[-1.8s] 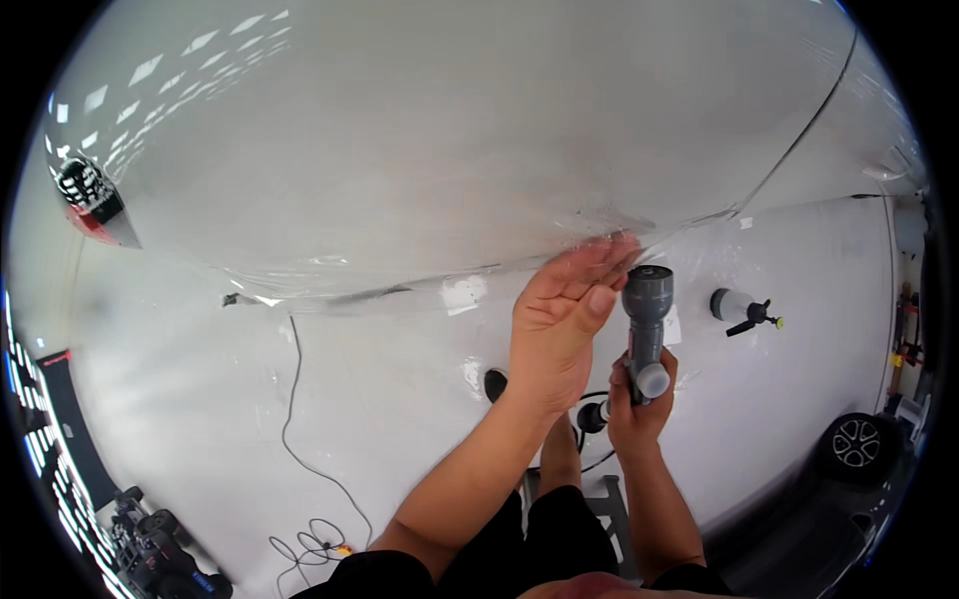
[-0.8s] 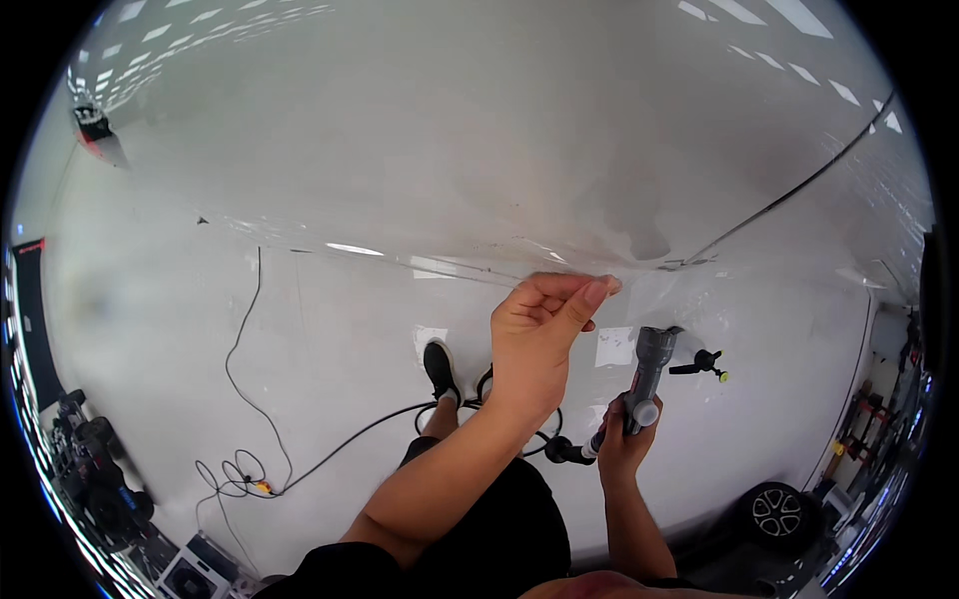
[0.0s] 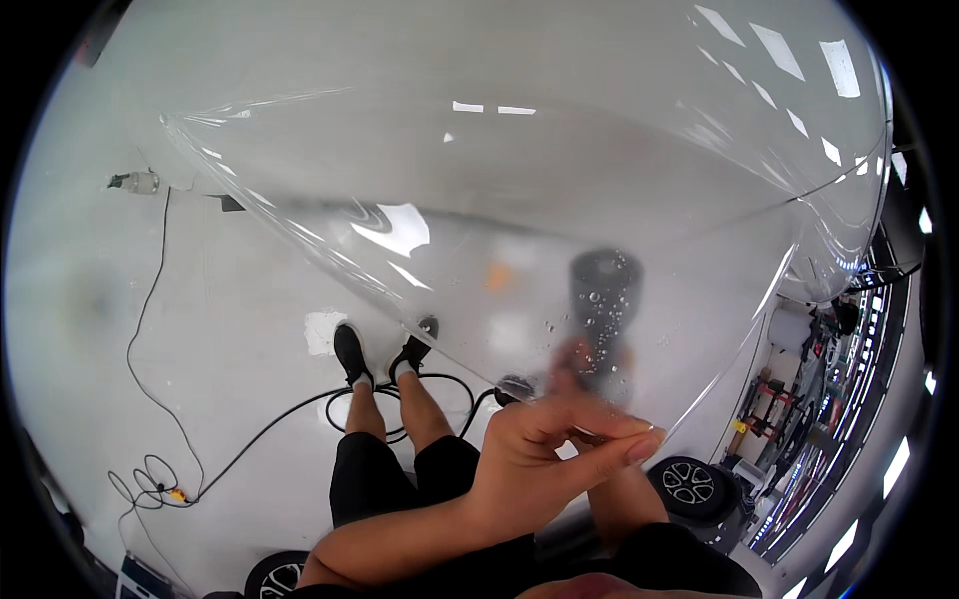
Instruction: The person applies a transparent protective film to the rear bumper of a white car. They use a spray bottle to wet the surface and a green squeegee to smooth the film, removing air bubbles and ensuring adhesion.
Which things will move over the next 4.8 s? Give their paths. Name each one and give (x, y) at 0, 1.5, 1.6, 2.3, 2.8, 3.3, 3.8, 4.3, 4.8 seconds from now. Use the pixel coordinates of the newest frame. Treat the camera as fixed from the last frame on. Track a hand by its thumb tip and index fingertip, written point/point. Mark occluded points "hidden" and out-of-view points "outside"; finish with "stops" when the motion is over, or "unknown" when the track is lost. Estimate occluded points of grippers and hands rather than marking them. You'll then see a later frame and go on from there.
transparent protective film: (509, 247) (507, 148) (505, 142) (562, 191) (566, 220) (580, 210) (599, 198) (613, 189) (611, 193)
gray hose spray nozzle: (599, 317) (525, 253) (530, 251) (561, 283) (575, 307) (589, 307) (588, 315) (592, 319) (595, 324)
left hand: (625, 445)/(631, 422) (510, 230)/(527, 144) (507, 209)/(520, 131) (474, 172)/(545, 119) (494, 143)/(522, 119) (515, 169)/(560, 112) (514, 144)/(551, 88) (526, 145)/(562, 104) (528, 126)/(571, 117)
right hand: (607, 333)/(570, 340) (511, 288)/(534, 265) (514, 288)/(537, 264) (514, 321)/(542, 295) (525, 361)/(558, 329) (546, 352)/(590, 308) (545, 361)/(574, 324) (551, 362)/(582, 327) (551, 363)/(573, 332)

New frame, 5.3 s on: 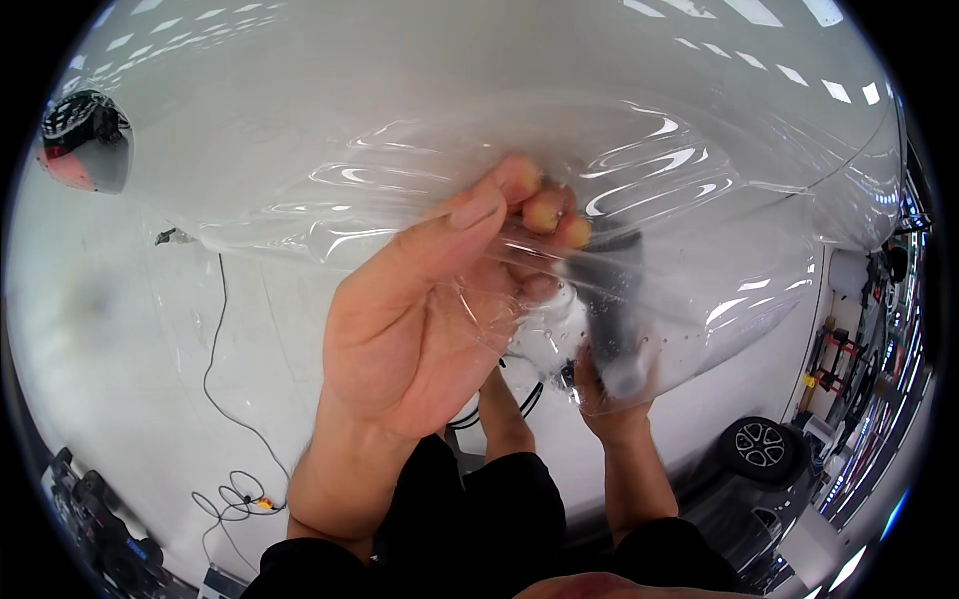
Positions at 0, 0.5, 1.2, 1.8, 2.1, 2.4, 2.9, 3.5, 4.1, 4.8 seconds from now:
transparent protective film: (554, 232) (555, 222) (446, 210) (519, 205) (532, 188) (473, 39) stops
gray hose spray nozzle: (616, 311) (615, 302) (570, 305) (577, 331) (652, 322) (642, 317) (635, 354) (593, 304) (590, 307) (587, 310)
left hand: (461, 209)/(515, 176) (440, 264)/(484, 212) (365, 309)/(389, 306) (517, 290)/(549, 263) (609, 256)/(619, 256) (564, 284)/(566, 276) (551, 283)/(611, 246) (389, 238)/(435, 196) (313, 232)/(301, 192) (273, 263)/(229, 232)
right hand: (582, 345)/(599, 322) (579, 337)/(602, 314) (552, 316)/(581, 294) (545, 313)/(585, 290) (608, 319)/(636, 306) (612, 322)/(627, 315) (614, 342)/(617, 347) (556, 294)/(561, 294) (551, 308)/(556, 309) (577, 368)/(585, 366)

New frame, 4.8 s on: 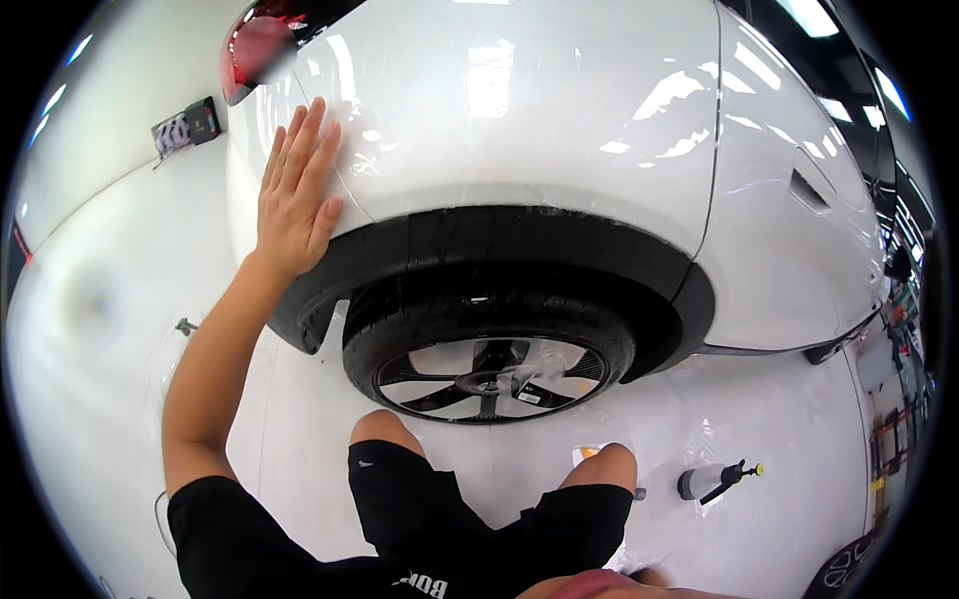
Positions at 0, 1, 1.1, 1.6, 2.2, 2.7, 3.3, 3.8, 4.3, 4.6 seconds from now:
green squeegee: hidden (628, 101) (705, 178) outside (732, 250) (706, 234) (715, 229) (723, 234) (731, 244) (723, 240)
left hand: (333, 189)/(332, 120) (343, 190)/(344, 123) (341, 189)/(341, 121) (345, 189)/(349, 123) (339, 184)/(339, 119) (329, 191)/(328, 124) (531, 271)/(514, 250) (533, 238)/(533, 218) (534, 226)/(533, 211) (527, 202)/(531, 203)
right hand: (636, 563)/(644, 561) (649, 114)/(618, 97) (717, 187)/(693, 168) (397, 15)/(366, 13) (737, 253)/(721, 237) (697, 259)/(678, 241) (711, 252)/(703, 237) (710, 267)/(703, 251) (732, 259)/(721, 241) (737, 245)/(728, 225)

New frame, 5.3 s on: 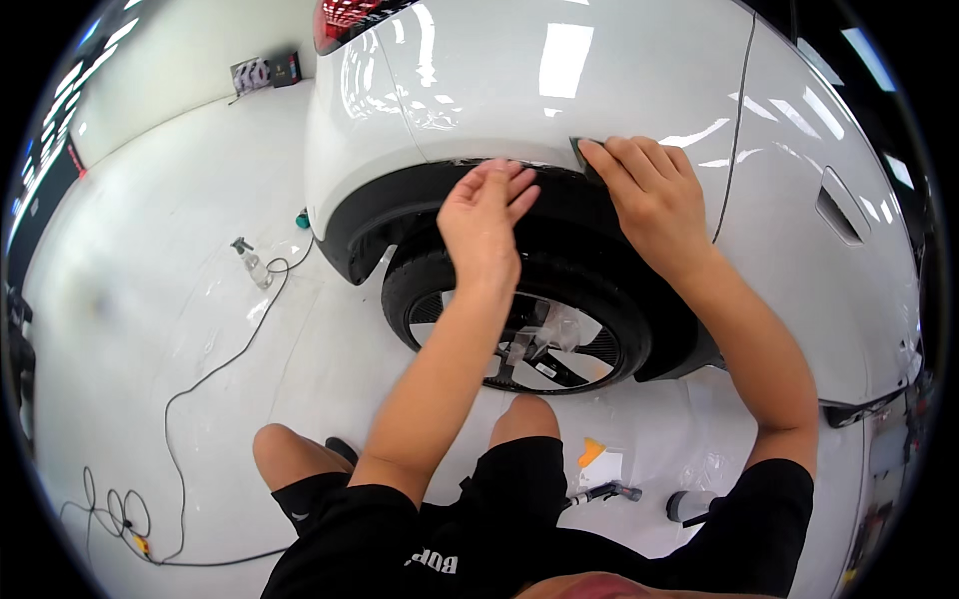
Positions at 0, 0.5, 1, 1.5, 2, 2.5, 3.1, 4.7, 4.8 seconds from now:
transparent protective film: (554, 97) (525, 112) (515, 91) (514, 99) (527, 95) (509, 100) (512, 76) (524, 99) (535, 68)
green squeegee: (589, 159) (568, 86) (501, 54) (536, 28) (651, 78) (685, 39) (440, 88) hidden (421, 81)
left hand: (494, 163)/(502, 166) (462, 160)/(471, 164) (443, 160)/(453, 176) (434, 162)/(442, 177) (429, 163)/(435, 180) (442, 153)/(447, 174) (432, 158)/(446, 172) (442, 162)/(457, 178) (430, 165)/(442, 174)
right hand: (637, 161)/(612, 130) (628, 53)/(620, 23) (506, 73)/(503, 49) (567, 31)/(597, 42) (670, 68)/(699, 93) (673, 26)/(703, 23) (464, 87)/(462, 68) (516, 19)/(539, 22) (401, 119)/(413, 112)

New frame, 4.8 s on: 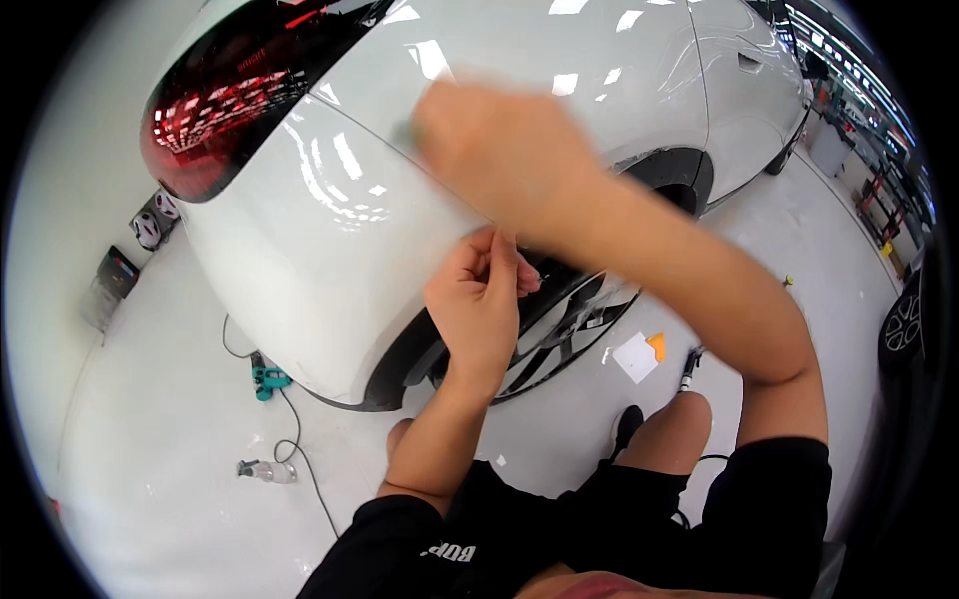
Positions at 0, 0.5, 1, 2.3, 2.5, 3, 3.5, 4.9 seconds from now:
transparent protective film: (502, 60) (495, 64) (521, 121) (490, 121) (450, 103) (509, 112) (503, 115) (497, 109)
green squeegee: (409, 135) (397, 152) (625, 98) (535, 51) (479, 136) (710, 144) (619, 67) (526, 230)
left hand: (508, 228)/(510, 229) (513, 223)/(524, 224) (530, 217)/(539, 223) (523, 219)/(532, 223) (520, 221)/(524, 222) (500, 221)/(507, 222) (518, 224)/(527, 224) (317, 315)/(324, 299)
right hand: (415, 198)/(427, 179) (452, 99)/(467, 85) (572, 33)/(601, 39) (527, 75)/(550, 66) (497, 157)/(514, 140) (728, 125)/(715, 110) (627, 80)/(631, 50) (472, 253)/(458, 218)

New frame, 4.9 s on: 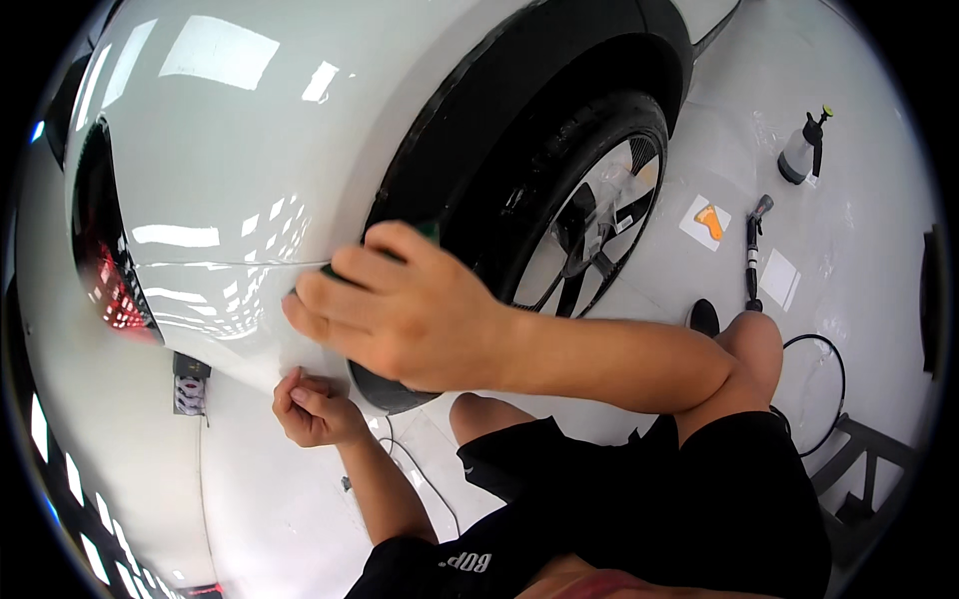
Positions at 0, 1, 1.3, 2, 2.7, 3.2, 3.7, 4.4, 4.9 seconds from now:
green squeegee: (382, 252) (342, 178) (329, 153) outside (270, 366) hidden hidden outside (247, 93)
left hand: (290, 387)/(290, 370) (323, 393)/(321, 379) (318, 391)/(316, 379) (317, 387)/(321, 376) (394, 370)/(333, 324) (284, 355)/(278, 348) (297, 371)/(295, 365) (291, 403)/(289, 394) (288, 398)/(287, 390)
right hand: (324, 322)/(289, 299) outside (355, 174)/(353, 148) outside (305, 376)/(233, 308) (273, 29)/(299, 6) (165, 58)/(178, 27) outside (283, 108)/(328, 74)

